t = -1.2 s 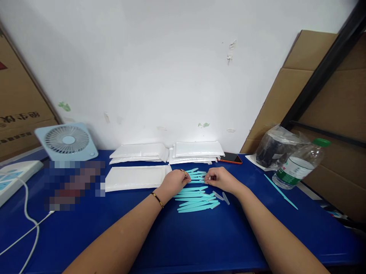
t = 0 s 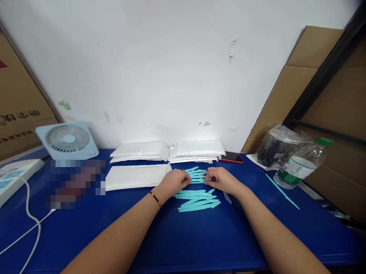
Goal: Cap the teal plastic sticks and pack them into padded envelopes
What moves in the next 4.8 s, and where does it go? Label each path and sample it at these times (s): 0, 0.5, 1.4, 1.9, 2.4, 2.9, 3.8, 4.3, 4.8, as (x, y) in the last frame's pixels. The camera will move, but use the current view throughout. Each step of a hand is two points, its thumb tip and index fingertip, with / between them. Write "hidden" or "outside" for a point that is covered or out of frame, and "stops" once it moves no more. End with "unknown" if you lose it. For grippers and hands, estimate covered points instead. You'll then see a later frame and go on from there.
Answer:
left hand: (190, 181)/(189, 185) (190, 189)/(189, 190) (197, 192)/(194, 186) (192, 191)/(190, 189) (190, 180)/(189, 182) (191, 178)/(189, 179) (192, 182)/(191, 183) (190, 175)/(189, 176) (191, 175)/(190, 177)
right hand: (207, 182)/(207, 185) (227, 196)/(223, 193) (224, 177)/(222, 177) (227, 181)/(221, 180) (216, 171)/(217, 170) (213, 168)/(210, 167) (215, 168)/(213, 170) (218, 168)/(215, 165) (211, 175)/(209, 172)

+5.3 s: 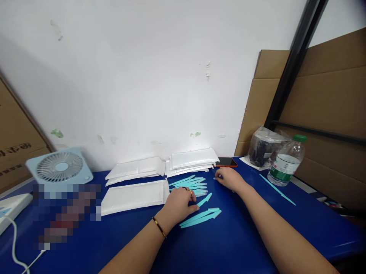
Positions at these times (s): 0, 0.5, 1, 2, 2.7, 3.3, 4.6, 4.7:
teal plastic stick: hidden (202, 221) (202, 221) (202, 221) (202, 221) (207, 219) (195, 185) (194, 187)
teal plastic stick: (200, 216) (200, 216) (200, 216) (197, 181) (195, 185) hidden hidden hidden
teal plastic stick: (200, 203) (194, 186) (194, 184) hidden hidden hidden hidden hidden
clear plastic cap: hidden hidden hidden hidden hidden (232, 189) (210, 178) (208, 181)
left hand: (199, 207)/(196, 203) (185, 188)/(186, 190) (186, 187)/(188, 184) (189, 187)/(189, 188) (189, 184)/(188, 191) (202, 218)/(200, 217) (191, 187)/(191, 186) (193, 189)/(193, 188)
right hand: (217, 178)/(216, 179) (214, 182)/(211, 183) (209, 180)/(205, 180) (213, 171)/(215, 170) (209, 183)/(208, 181) (227, 186)/(228, 187) (212, 184)/(212, 181) (209, 187)/(209, 184)

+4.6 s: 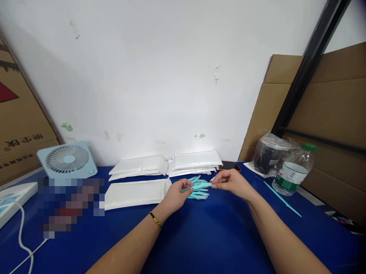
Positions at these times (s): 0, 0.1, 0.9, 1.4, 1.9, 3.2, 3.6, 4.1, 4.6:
white padded envelope: (137, 193) (137, 193) (137, 193) (137, 193) (137, 193) (137, 193) (144, 194) (163, 191) (178, 189)
bunch of teal plastic sticks: (197, 190) (197, 190) (213, 201) (224, 220) outside hidden hidden (245, 259) hidden
left hand: (193, 188)/(193, 188) (194, 191)/(194, 190) (201, 205)/(201, 196) (208, 190)/(204, 184) (224, 227)/(212, 230) unknown
right hand: (214, 187)/(215, 184) (211, 190)/(212, 187) (212, 204)/(205, 194) (196, 188)/(196, 171) (214, 212)/(210, 174) outside (245, 201)/(245, 202) (215, 178)/(209, 190) (208, 165)/(201, 170)

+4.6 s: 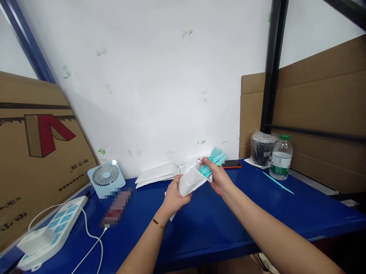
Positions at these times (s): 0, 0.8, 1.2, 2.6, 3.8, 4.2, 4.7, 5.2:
white padded envelope: (190, 181) (195, 184) (216, 206) (219, 179) hidden hidden hidden hidden
white padded envelope: (157, 172) (157, 172) (157, 172) (157, 172) (154, 171) (172, 211) (184, 188) (151, 192)
left hand: (191, 193)/(187, 178) (197, 189)/(197, 176) unknown
right hand: (205, 158)/(202, 163) (212, 174)/(199, 163) (232, 223)/(234, 224) (229, 176)/(228, 176) (169, 171)/(168, 170) (201, 223)/(186, 219) (209, 191)/(206, 189) (214, 178)/(218, 187)

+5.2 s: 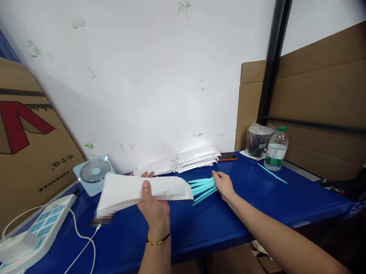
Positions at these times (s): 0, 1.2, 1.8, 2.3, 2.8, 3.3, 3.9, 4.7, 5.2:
white padded envelope: (146, 190) (234, 170) (236, 165) stops
teal plastic stick: hidden (183, 186) (191, 179) (188, 180) (191, 180) (191, 180) hidden hidden hidden
left hand: (146, 181)/(133, 177) (183, 188)/(181, 187) (190, 179)/(191, 180) (187, 181)/(188, 179) (188, 185)/(187, 186) (186, 184)/(184, 182) (186, 178)/(184, 180) (189, 187)/(187, 187) (184, 183)/(182, 182)
right hand: (212, 171)/(215, 180) (251, 167)/(255, 163) (197, 174)/(195, 173) (203, 174)/(202, 175) (210, 181)/(209, 180) (205, 176)/(206, 176) (204, 178)/(206, 177) (205, 184)/(207, 183) (207, 175)/(208, 176)

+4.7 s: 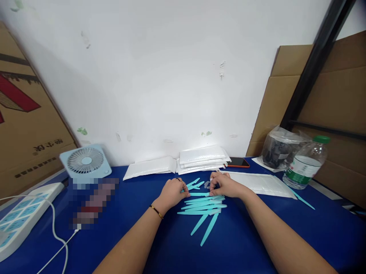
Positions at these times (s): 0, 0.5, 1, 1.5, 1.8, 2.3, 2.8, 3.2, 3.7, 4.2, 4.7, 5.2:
teal plastic stick: (200, 222) (200, 222) (200, 222) (200, 222) (200, 222) (200, 222) (200, 222) (200, 222) (200, 222) (200, 222) (200, 222) (200, 200)
teal plastic stick: (198, 212) (198, 212) (198, 212) (198, 212) (198, 212) (198, 212) (198, 212) (198, 212) (198, 212) (198, 212) (198, 212) (198, 201)
left hand: (190, 195)/(187, 195) (185, 189)/(182, 187) (187, 193)/(184, 193) (193, 200)/(191, 199) (192, 191)/(188, 190) (189, 194)/(186, 195) (193, 196)/(189, 197) (191, 195)/(188, 191) (191, 193)/(189, 193) (199, 204)/(196, 204) (200, 202)/(195, 198) (195, 198)/(194, 200)
right hand: (209, 195)/(212, 193) (214, 184)/(214, 185) (215, 187)/(218, 186) (217, 197)/(217, 196) (215, 194)/(217, 193) (217, 185)/(218, 186) (210, 191)/(211, 188) (214, 185)/(216, 182) (212, 193)/(214, 192) (219, 205)/(220, 202) (217, 205)/(218, 201) (216, 190)/(218, 189)

